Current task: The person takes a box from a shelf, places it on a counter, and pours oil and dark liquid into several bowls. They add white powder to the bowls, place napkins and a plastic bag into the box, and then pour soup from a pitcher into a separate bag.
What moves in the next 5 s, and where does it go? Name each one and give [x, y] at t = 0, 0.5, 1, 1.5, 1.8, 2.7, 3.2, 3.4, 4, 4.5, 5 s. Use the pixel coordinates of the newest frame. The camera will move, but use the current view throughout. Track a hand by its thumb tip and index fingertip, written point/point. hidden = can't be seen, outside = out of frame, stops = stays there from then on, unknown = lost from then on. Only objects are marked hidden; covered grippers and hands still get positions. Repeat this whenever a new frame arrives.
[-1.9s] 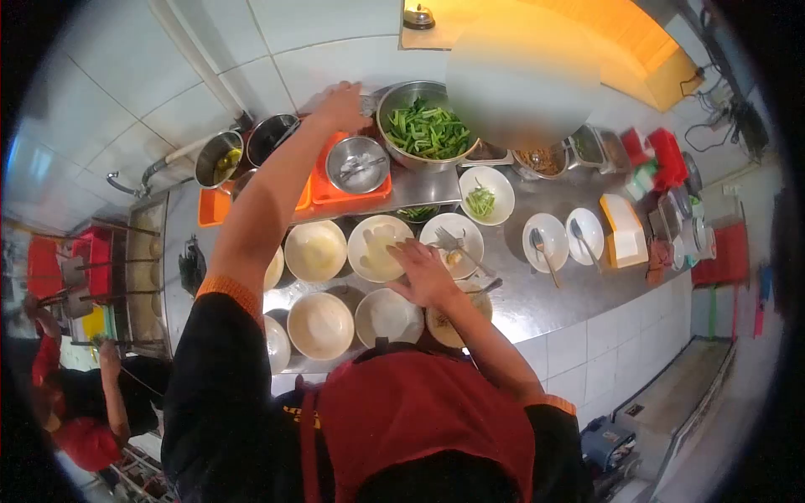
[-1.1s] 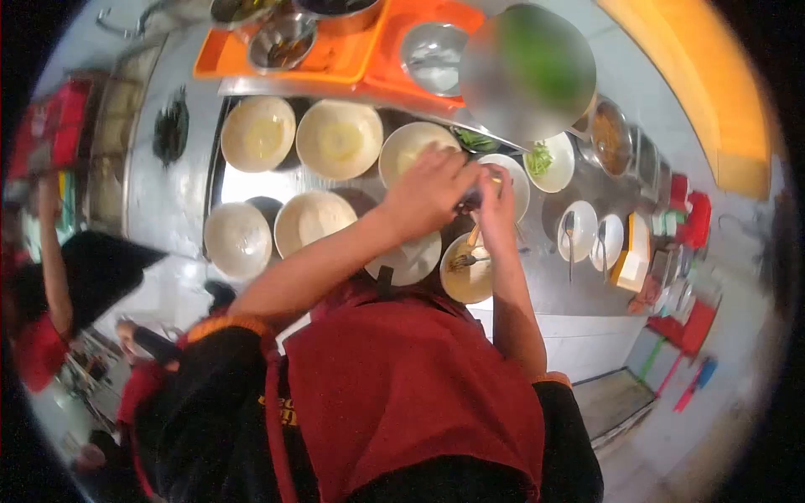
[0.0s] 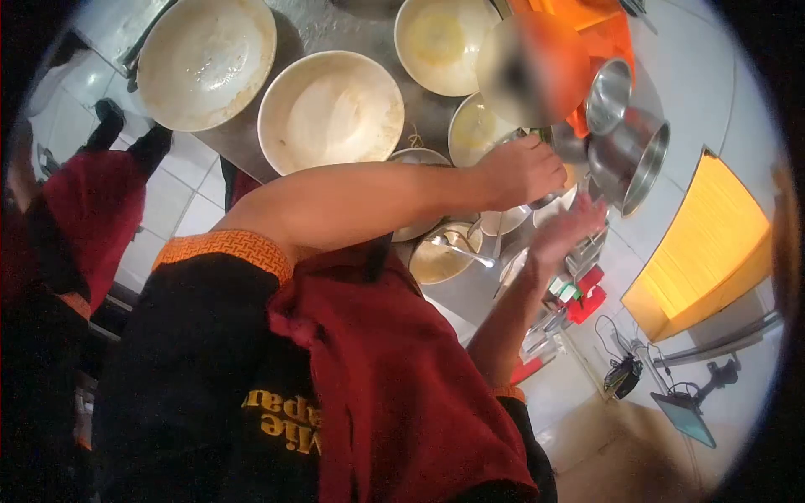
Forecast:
metal seasoning shaker: [538, 184] [532, 164] [526, 124] [549, 119] [548, 105] outside outside [501, 109] [703, 101] [650, 72] [650, 72]
steel pot of dark sauce: outside outside outside outside outside outside outside outside outside outside [694, 36]
narrow-handled steel measuring spoon: hidden hidden hidden hidden hidden hidden hidden hidden outside outside [703, 45]
wide-handled steel measuring spoon: hidden hidden hidden hidden hidden hidden hidden hidden [655, 17] [655, 17] [707, 71]
left hand: [545, 190]/[551, 180] [552, 187]/[559, 177] [538, 117]/[557, 105] [558, 104]/[579, 92] [547, 106]/[567, 94] outside outside [548, 102]/[592, 101] [378, 80]/[412, 42] [576, 128]/[598, 109] [702, 29]/outside
right hand: [604, 224]/[599, 195] [585, 196]/[582, 170] [649, 222]/[649, 195] [625, 138]/[604, 116] [636, 136]/[607, 109] outside [630, 42]/[579, 21] [606, 120]/[539, 56] [715, 101]/[728, 134] outside [694, 85]/[664, 81]

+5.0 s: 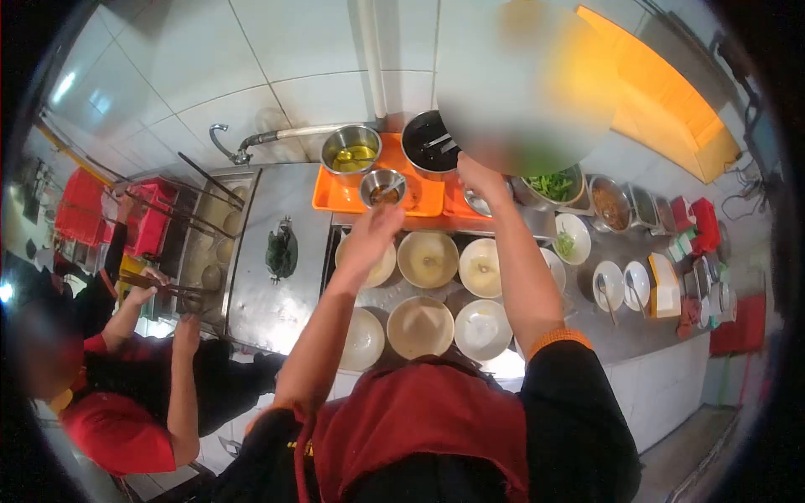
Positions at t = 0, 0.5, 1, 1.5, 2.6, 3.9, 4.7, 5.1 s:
steel pot of dark sauce: [431, 143] [453, 289] [461, 303] [473, 305] [446, 313] [443, 306] [395, 328] [402, 321]
narrow-handled steel measuring spoon: [434, 141] [462, 286] [476, 313] [490, 313] [505, 274] [455, 300] [442, 264] [444, 282]
wide-handled steel measuring spoon: [447, 147] [477, 292] [483, 320] [492, 319] [470, 317] [460, 315] [418, 329] [426, 323]
left hand: [400, 211]/[401, 211] [428, 285]/[431, 289] [436, 298]/[440, 300] [449, 298]/[445, 293] [422, 308]/[426, 304] [419, 302]/[417, 304] [369, 329]/[374, 331] [374, 321]/[379, 322]
right hand: [460, 154]/[461, 173] [479, 291]/[489, 291] [505, 318]/[512, 311] [507, 311]/[513, 305] [525, 281]/[519, 287] [485, 295]/[483, 302] [459, 278]/[453, 271] [481, 286]/[474, 284]

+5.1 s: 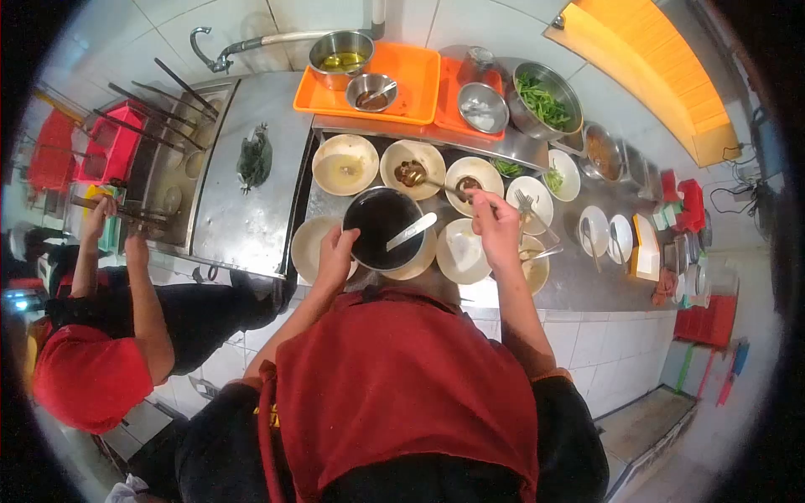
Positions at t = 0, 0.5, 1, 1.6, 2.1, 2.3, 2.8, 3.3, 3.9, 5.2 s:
steel pot of dark sauce: [384, 229] [399, 219] [390, 204] [340, 225] [313, 243] [317, 238] [324, 226] [336, 218] [423, 126] [408, 59]
narrow-handled steel measuring spoon: [435, 184] [423, 205] [401, 200] [363, 217] [334, 232] [337, 226] [344, 217] [357, 211] [440, 125] [408, 50]
wide-handled steel measuring spoon: [410, 231] [422, 226] [415, 207] [373, 145] [355, 160] [355, 163] [362, 156] [375, 144] [444, 136] [421, 48]
left hand: [353, 227]/[358, 229] [368, 216]/[371, 218] [361, 205]/[366, 210] [311, 230]/[317, 225] [284, 249]/[291, 247] [287, 242]/[294, 240] [292, 229]/[301, 229] [305, 222]/[314, 226] [389, 125]/[401, 132] [422, 67]/[423, 71]
right hand: [475, 194]/[466, 191] [432, 206]/[444, 212] [434, 191]/[438, 202] [393, 123]/[395, 140] [368, 156]/[372, 159] [367, 161]/[371, 161] [376, 156]/[379, 157] [402, 140]/[396, 152] [466, 132]/[476, 144] [540, 192]/[538, 186]

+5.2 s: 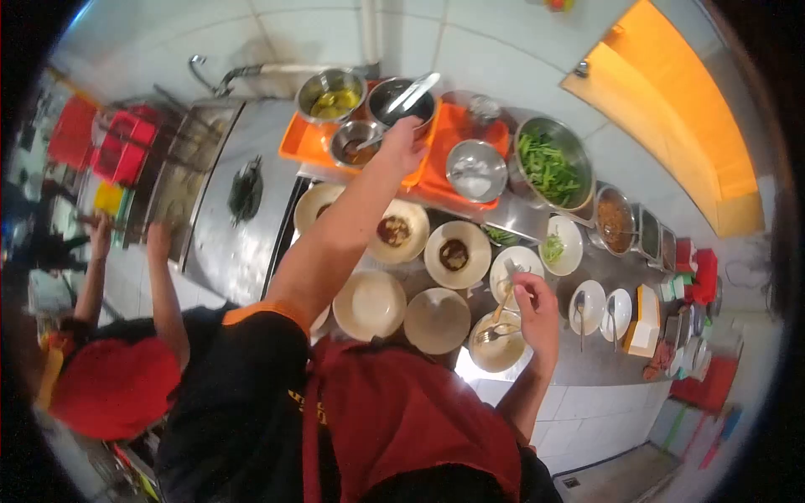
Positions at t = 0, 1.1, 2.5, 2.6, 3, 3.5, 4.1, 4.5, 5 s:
cream ceramic bowl: [318, 207] [324, 228] [306, 290] stops
cream ceramic bowl: [398, 231] [398, 231] [398, 231] [398, 231] [343, 217] [315, 213] stops
cream ceramic bowl: [457, 254] [457, 254] [453, 249] [447, 246] [405, 235] [374, 232] stops
off-white ceramic bowl: hidden [273, 308] [254, 232] [247, 238] [253, 246] [421, 266] [448, 255] stops
left hand: [414, 118]/[417, 121] [262, 324]/[266, 321] [237, 249]/[244, 251] [231, 255]/[238, 256] [235, 263]/[241, 264] [386, 269]/[387, 273] [405, 249]/[398, 258] [325, 150]/[323, 159] [332, 146]/[332, 156]
right hand: [517, 284]/[517, 275] [323, 264]/[322, 261] [457, 247]/[488, 237] [453, 243]/[482, 230] [413, 234]/[435, 216] [484, 270]/[482, 262] [471, 282]/[472, 272] [414, 180]/[424, 174] [367, 157]/[373, 130]

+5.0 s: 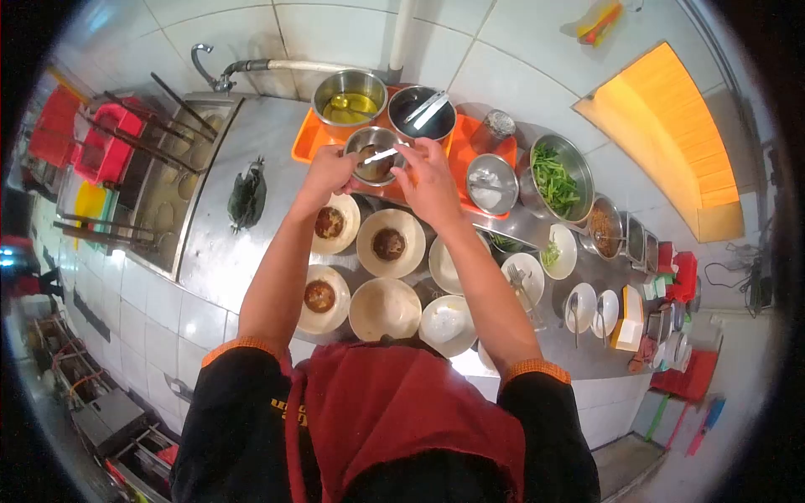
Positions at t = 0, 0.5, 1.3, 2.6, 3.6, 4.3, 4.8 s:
small steel bowl of amber liquid: [375, 156] [380, 270] [325, 275] [298, 275] [292, 272] [370, 140] [364, 139]
small steel spoon: [381, 155] [391, 261] [401, 260] [312, 275] [321, 306] hidden hidden
left hand: [357, 154]/[356, 164] [357, 276]/[363, 279] [308, 284]/[310, 286] [280, 278]/[282, 284] [272, 271]/[278, 275] [351, 148]/[348, 149] [363, 144]/[361, 157]
right hand: [398, 168]/[406, 141] [419, 267]/[418, 264] [416, 278]/[414, 274] [322, 280]/[322, 275] [329, 321]/[327, 313] [453, 410]/[459, 404] [524, 445]/[524, 441]

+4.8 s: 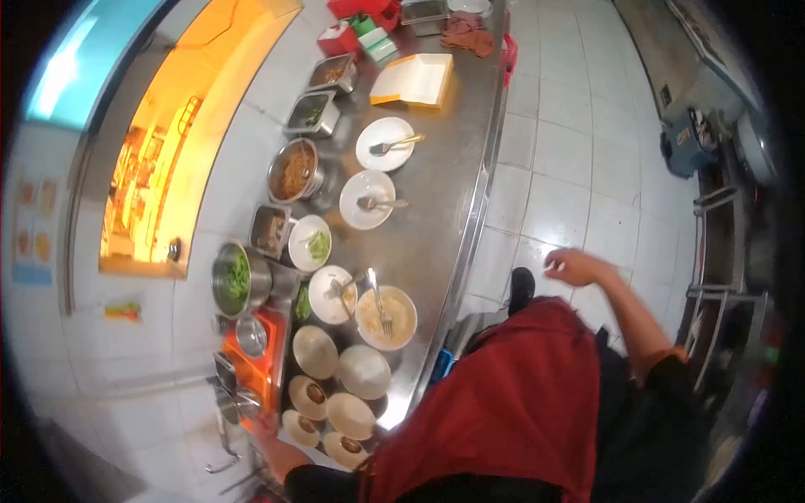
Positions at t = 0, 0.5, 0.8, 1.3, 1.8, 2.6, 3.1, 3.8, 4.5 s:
yellow and white paper takeaway box: [413, 80] [413, 80] [413, 80] [411, 86] [402, 57] stops
left hand: [251, 405]/[257, 408] [353, 321]/[358, 307] [474, 219]/[481, 220] [435, 109]/[430, 123] [440, 70]/[441, 84] [340, 24]/[332, 27] [332, 23]/[330, 26] stops
right hand: [547, 272]/[548, 264] [584, 201]/[586, 207] [568, 140]/[564, 142] outside/[414, 2] [342, 22]/[339, 23] [333, 25]/[334, 26] [335, 19]/[335, 22] [334, 25]/[334, 27] [328, 20]/[326, 21]

